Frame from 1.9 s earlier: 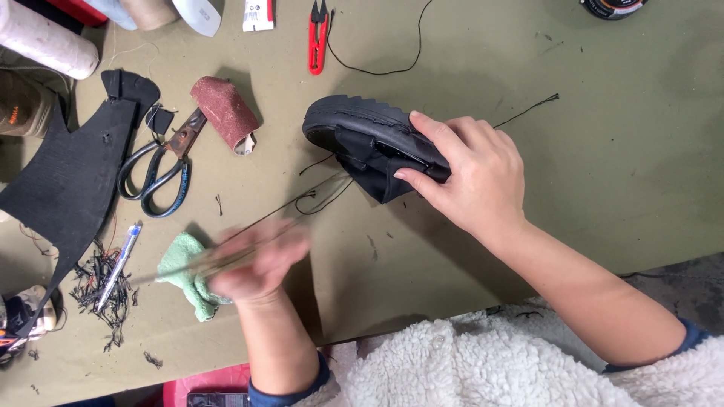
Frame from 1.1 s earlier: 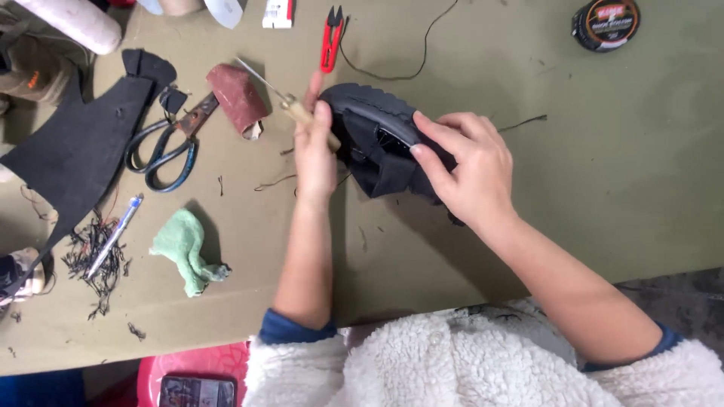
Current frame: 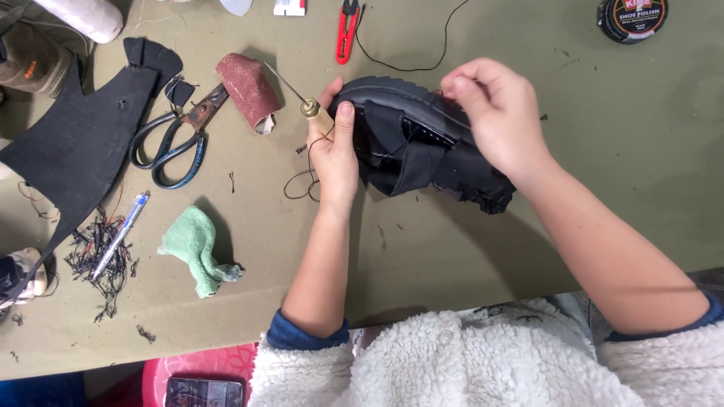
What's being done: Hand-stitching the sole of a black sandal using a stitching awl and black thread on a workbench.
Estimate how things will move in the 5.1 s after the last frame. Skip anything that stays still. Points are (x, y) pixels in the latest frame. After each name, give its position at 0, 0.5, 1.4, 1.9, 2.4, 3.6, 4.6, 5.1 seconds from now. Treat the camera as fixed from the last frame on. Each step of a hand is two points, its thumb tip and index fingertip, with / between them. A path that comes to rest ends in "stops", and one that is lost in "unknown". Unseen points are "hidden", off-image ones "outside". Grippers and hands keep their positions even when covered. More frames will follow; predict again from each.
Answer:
black sandal: (416, 141) (410, 140) (416, 140) (427, 143) (420, 141) (423, 141) (435, 144) (441, 143)
black stitching thread: (439, 92) (435, 99) (438, 101) (448, 99) (444, 94) (454, 92) (523, 121) (592, 145)
right hand: (460, 83)/(449, 86) (437, 104)/(435, 110) (438, 113)/(437, 107) (466, 81)/(465, 85) (455, 118)/(450, 102) (463, 93)/(466, 101) (644, 97)/(644, 93) (667, 122)/(718, 87)

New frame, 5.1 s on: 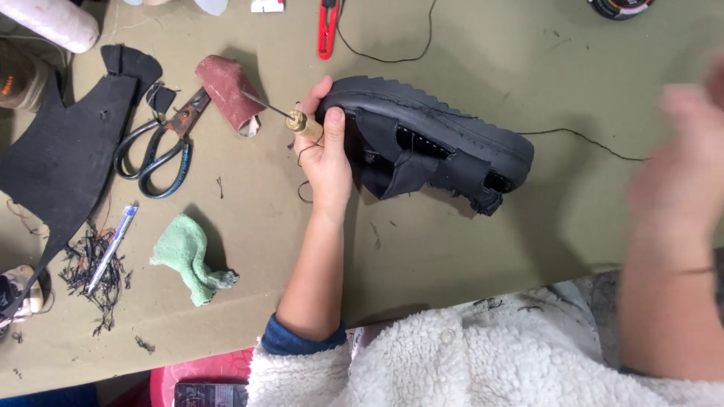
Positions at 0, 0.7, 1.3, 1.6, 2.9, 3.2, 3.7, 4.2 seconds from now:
black sandal: (423, 142) (404, 136) (402, 134) (401, 133) (408, 142) (403, 136) (404, 144) (408, 138)
wooden-handled stitching awl: (296, 121) (358, 169) (370, 157) (334, 170) (308, 187) (338, 176) (347, 150) (340, 152)
left hand: (336, 111)/(326, 88) (377, 161)/(376, 160) (393, 162)/(388, 163) (378, 168)/(379, 176) (362, 187)/(367, 193) (381, 182)/(382, 188) (383, 169)/(381, 178) (376, 169)/(379, 176)
right hand: (655, 107)/(706, 68) (413, 141)/(441, 108) (413, 146)/(440, 109) (413, 141)/(437, 86) (447, 115)/(450, 122) (453, 107)/(455, 114) (456, 105)/(462, 114) (464, 94)/(470, 103)

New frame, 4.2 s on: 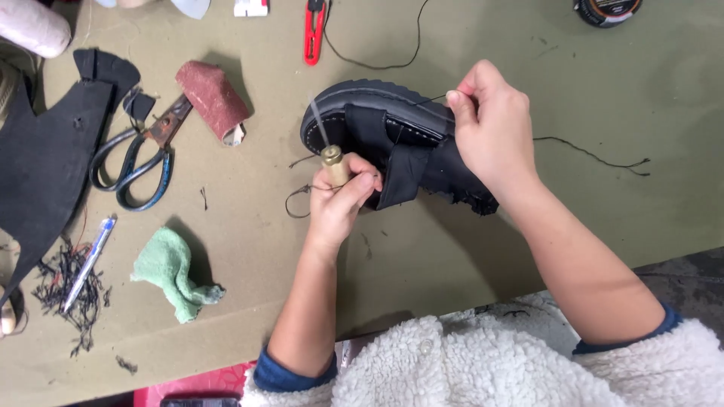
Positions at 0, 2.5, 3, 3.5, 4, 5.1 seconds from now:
black sandal: (403, 142) (405, 144) (395, 124) stops
wooden-handled stitching awl: (333, 157) hidden (387, 158) (375, 168) (376, 168) (386, 170)
right hand: (459, 97)/(466, 106) (432, 147)/(441, 101) (416, 139)/(436, 98) (418, 122)/(437, 102) (416, 128)/(438, 106) (414, 136)/(443, 114)

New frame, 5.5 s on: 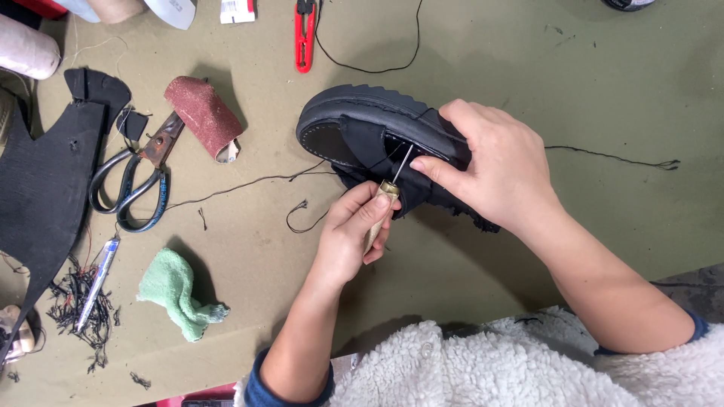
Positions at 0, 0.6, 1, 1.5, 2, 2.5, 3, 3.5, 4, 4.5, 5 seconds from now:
wooden-handled stitching awl: (388, 192) (390, 190) (391, 191) (393, 183) (395, 182) (396, 182) (398, 187) (397, 188) (400, 190) stops
left hand: (387, 194)/(396, 210) (389, 196)/(397, 209) (390, 196)/(398, 209) (385, 189)/(404, 200) (381, 184)/(406, 198) (385, 187)/(407, 200) (395, 197)/(401, 217) (395, 196)/(399, 220) (399, 197)/(398, 224) (399, 198)/(404, 224) (402, 200)/(401, 230)
right hand: (415, 159)/(446, 133) (417, 161)/(447, 135) (417, 162)/(447, 136) (421, 146)/(443, 122) (421, 136)/(439, 116) (421, 135)/(435, 116) (423, 142)/(433, 109) (421, 153)/(435, 115) (425, 159)/(435, 115) (427, 162)/(434, 113) (431, 168)/(440, 117)

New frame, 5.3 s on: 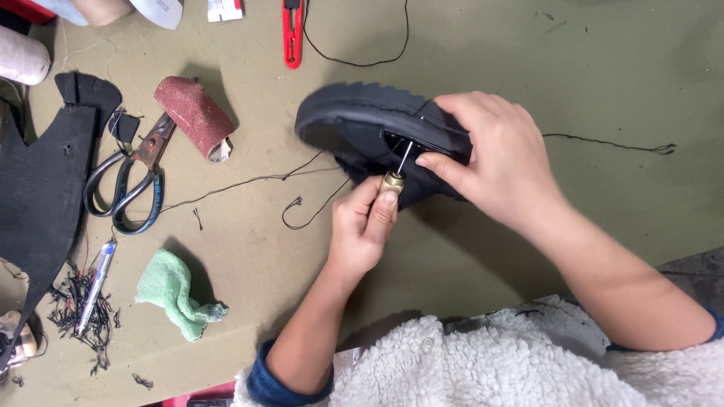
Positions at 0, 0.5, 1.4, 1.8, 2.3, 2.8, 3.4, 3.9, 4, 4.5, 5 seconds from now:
black sandal: (389, 138) (403, 107) (393, 120) (386, 120) (387, 120) (390, 180) (384, 167) (397, 132) (398, 131) (399, 136) (399, 139)
wooden-handled stitching awl: (393, 183) (391, 187) (366, 185) (372, 189) (336, 173) (310, 167) (315, 166) (384, 193) stops
black stitching thread: (595, 140) (595, 140) (595, 140) (595, 140) (593, 146) (426, 160) (602, 147) stops
left hand: (392, 190)/(392, 216) (381, 192)/(384, 202) (361, 197)/(371, 180) (363, 199)/(384, 184) (329, 187)/(350, 170) (303, 177)/(331, 161) (308, 177)/(336, 155) (382, 201)/(386, 200) (381, 199)/(387, 201) (376, 192)/(390, 197) (376, 194)/(390, 199)
right hand: (421, 159)/(439, 114) (441, 129)/(474, 89) (407, 147)/(453, 91) (405, 154)/(410, 135) (425, 148)/(438, 163) (437, 180)/(440, 156) (400, 189)/(430, 127) (419, 150)/(454, 115) (420, 148)/(456, 118) (421, 148)/(456, 124) (421, 148)/(455, 127)

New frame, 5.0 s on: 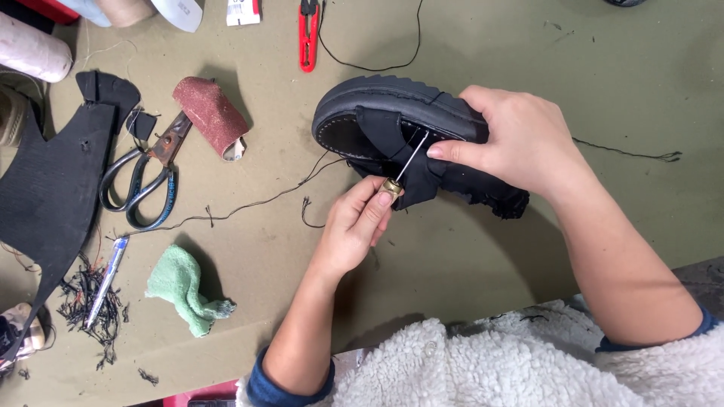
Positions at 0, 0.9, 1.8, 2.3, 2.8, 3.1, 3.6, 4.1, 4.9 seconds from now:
black sandal: (409, 140) (406, 149) (405, 152) (407, 147) (408, 146) (410, 146) (407, 144) (407, 151) (408, 159)
wooden-handled stitching awl: (391, 190) (399, 194) (405, 192) (405, 189) (408, 190) (409, 190) (411, 187) (412, 194) (415, 203)
left hand: (386, 192)/(399, 199) (394, 197)/(409, 203) (401, 197)/(412, 201) (400, 196)/(419, 193) (406, 200)/(421, 191) (405, 199)/(424, 190) (406, 200)/(419, 189) (411, 205)/(415, 196) (415, 214)/(417, 203)
right hand: (431, 149)/(464, 130) (428, 167)/(471, 141) (428, 171)/(470, 147) (427, 160)/(463, 141) (429, 158)/(459, 138) (427, 157)/(457, 138) (428, 158)/(462, 142) (429, 164)/(470, 145) (435, 178)/(473, 157)

